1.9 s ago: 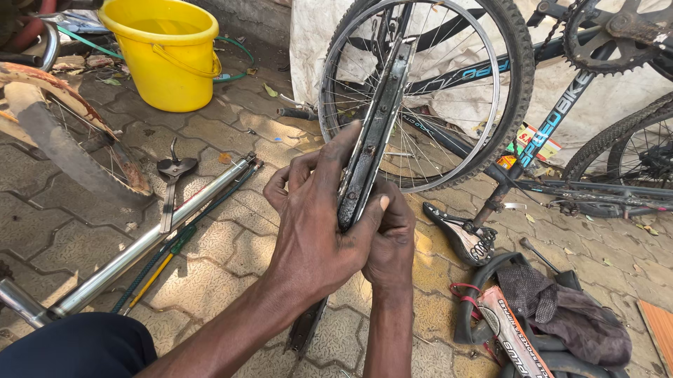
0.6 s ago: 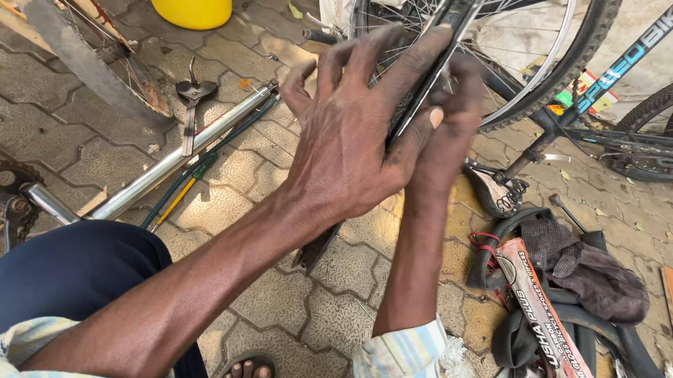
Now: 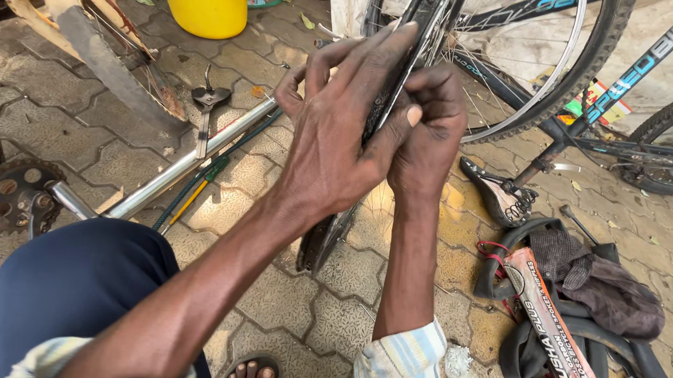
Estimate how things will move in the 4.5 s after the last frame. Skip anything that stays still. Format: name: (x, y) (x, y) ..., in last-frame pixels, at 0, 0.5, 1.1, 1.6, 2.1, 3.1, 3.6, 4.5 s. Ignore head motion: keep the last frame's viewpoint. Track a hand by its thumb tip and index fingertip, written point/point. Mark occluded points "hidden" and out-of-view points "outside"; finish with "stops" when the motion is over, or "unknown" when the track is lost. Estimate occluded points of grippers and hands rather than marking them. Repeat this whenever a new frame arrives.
bicycle wheel without tire: (381, 118) (376, 126) (388, 132) (375, 129) (369, 119) (379, 120) (384, 122) (390, 127)
small round metal spoke wrench: hidden (420, 93) hidden hidden (401, 94) hidden hidden hidden
left hand: (412, 119)/(399, 36) (392, 142)/(375, 44) (414, 130)/(417, 48) (400, 129)/(401, 49) (401, 121)/(388, 43) (404, 138)/(367, 44) (407, 143)/(373, 56) (416, 144)/(374, 55)
right hand: (395, 86)/(407, 92) (419, 100)/(423, 90) (443, 91)/(429, 53) (392, 101)/(420, 82) (392, 90)/(405, 83) (420, 91)/(406, 65) (403, 87)/(395, 66) (408, 71)/(397, 72)

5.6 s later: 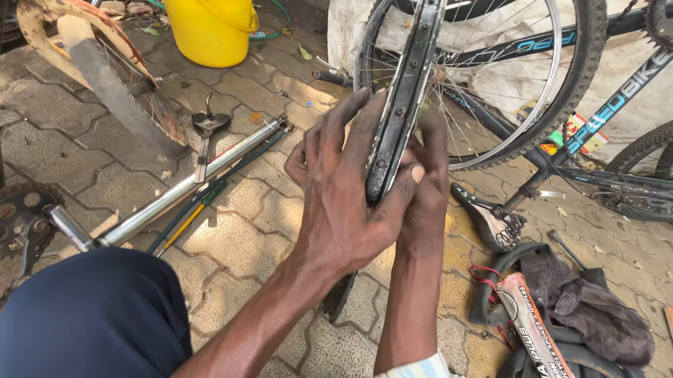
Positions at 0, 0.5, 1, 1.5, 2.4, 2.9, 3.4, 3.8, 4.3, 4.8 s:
bicycle wheel without tire: (386, 158) (381, 162) (384, 161) (383, 160) (394, 165) (370, 158) (386, 155) (369, 149) (389, 149) (407, 153)
left hand: (407, 182)/(375, 101) (409, 180)/(376, 98) (409, 182)/(377, 98) (409, 183)/(382, 97) (418, 192)/(389, 105) (404, 157)/(359, 63) (396, 185)/(368, 96) (386, 159)/(375, 91) (409, 178)/(383, 93) (417, 188)/(395, 109)
right hand: (405, 160)/(411, 122) (405, 153)/(407, 129) (399, 158)/(412, 120) (410, 132)/(395, 105) (421, 141)/(414, 138) (388, 155)/(395, 146) (386, 157)/(405, 117) (370, 126)/(374, 95) (406, 139)/(416, 119) (413, 136)/(422, 126)

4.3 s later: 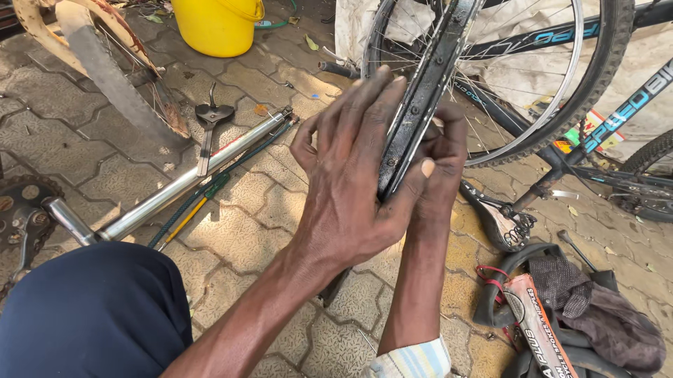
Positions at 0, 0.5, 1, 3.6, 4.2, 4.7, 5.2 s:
bicycle wheel without tire: (397, 147) (417, 152) (413, 156) (407, 131) (424, 137) (416, 139) (420, 134)
small round metal spoke wrench: hidden hidden hidden hidden (466, 168) (420, 147) hidden
left hand: (419, 179)/(393, 88) (427, 188)/(405, 104) (429, 183)/(404, 97) (489, 28)/(476, 36) (431, 167)/(423, 107) (404, 177)/(413, 100) (444, 155)/(445, 113)
right hand: (415, 137)/(426, 115) (423, 133)/(433, 123) (417, 139)/(425, 130) (264, 282)/(266, 286) (443, 179)/(481, 150) (408, 163)/(436, 131) (429, 131)/(418, 114)

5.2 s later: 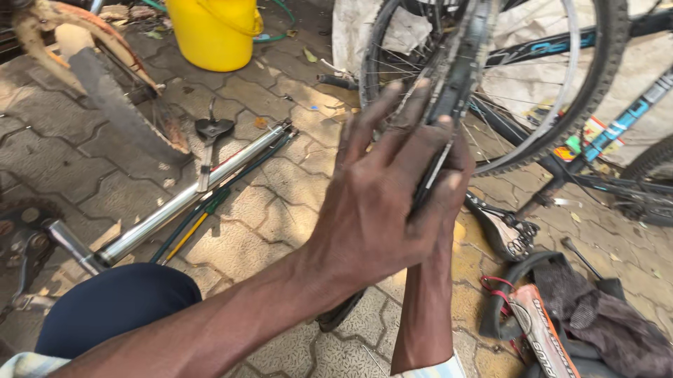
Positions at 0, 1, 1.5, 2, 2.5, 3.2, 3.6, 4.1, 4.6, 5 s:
bicycle wheel without tire: (421, 152) (450, 175) (441, 175) (433, 170) (439, 171) (424, 169) (421, 186) (422, 182) (419, 170) (418, 177)
left hand: (446, 174)/(446, 132) (473, 212)/(448, 123) (464, 208)/(440, 117) (459, 207)/(432, 119) (462, 217)/(435, 129) (431, 212)/(415, 122) (416, 248)/(400, 158) (431, 220)/(427, 149) (432, 223)/(428, 150) (443, 229)/(397, 142)
right hand: (429, 145)/(418, 128) (452, 176)/(436, 170) (449, 170)/(436, 167) (447, 176)/(435, 177) (450, 170)/(439, 175) (439, 172)/(459, 149) (421, 172)/(435, 137) (426, 178)/(431, 174) (425, 178)/(435, 169) (442, 193)/(432, 175)

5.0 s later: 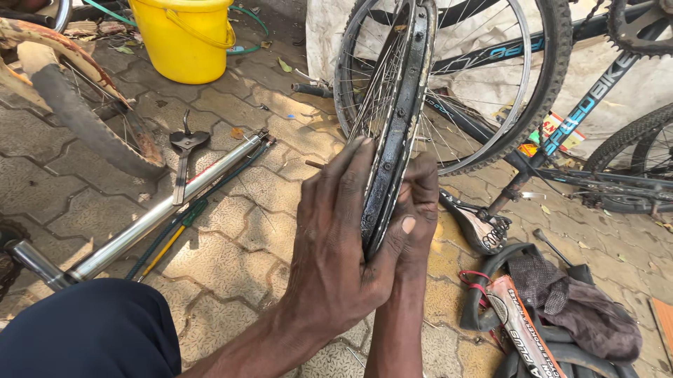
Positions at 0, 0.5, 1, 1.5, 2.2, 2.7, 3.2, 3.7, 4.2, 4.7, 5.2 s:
bicycle wheel without tire: (381, 176) (386, 182) (384, 179) (386, 177) (392, 180) (384, 176) (382, 171) (382, 174) (377, 160) (350, 151) (360, 145)
small round metal spoke wrench: hidden hidden hidden hidden hidden hidden hidden (409, 151) (396, 146) (391, 162) hidden
left hand: (407, 224)/(359, 144) (409, 226)/(365, 148) (407, 218)/(360, 146) (411, 214)/(370, 136) (414, 211)/(378, 137) (408, 202)/(369, 123) (409, 205)/(367, 129) (397, 212)/(360, 131) (365, 233)/(347, 171) (324, 194)/(327, 158) (360, 192)/(346, 140)
right hand: (406, 191)/(400, 175) (399, 190)/(406, 175) (383, 175)/(395, 147) (430, 196)/(402, 142) (420, 149)/(403, 135) (402, 159)/(405, 154) (399, 167)/(390, 160) (398, 169)/(416, 142) (391, 161)/(394, 132) (393, 177)/(396, 151) (344, 168)/(348, 135)

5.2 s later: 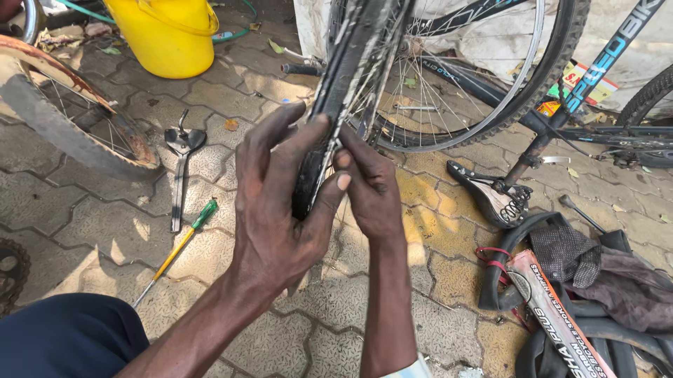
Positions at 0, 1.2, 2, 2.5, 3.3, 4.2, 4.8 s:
bicycle wheel without tire: (334, 126) (342, 137) (351, 148) (349, 138) (354, 130) (374, 133) (360, 139)
left hand: (342, 179)/(316, 122) (370, 179)/(314, 104) (383, 171)/(326, 102) (380, 176)/(326, 105) (381, 179)/(329, 106) (421, 196)/(355, 126) (406, 196)/(344, 118)
right hand: (331, 153)/(333, 116) (357, 145)/(355, 155) (379, 138)/(373, 121) (385, 154)/(371, 120) (371, 128)/(354, 120) (403, 149)/(397, 126) (403, 146)/(385, 136)

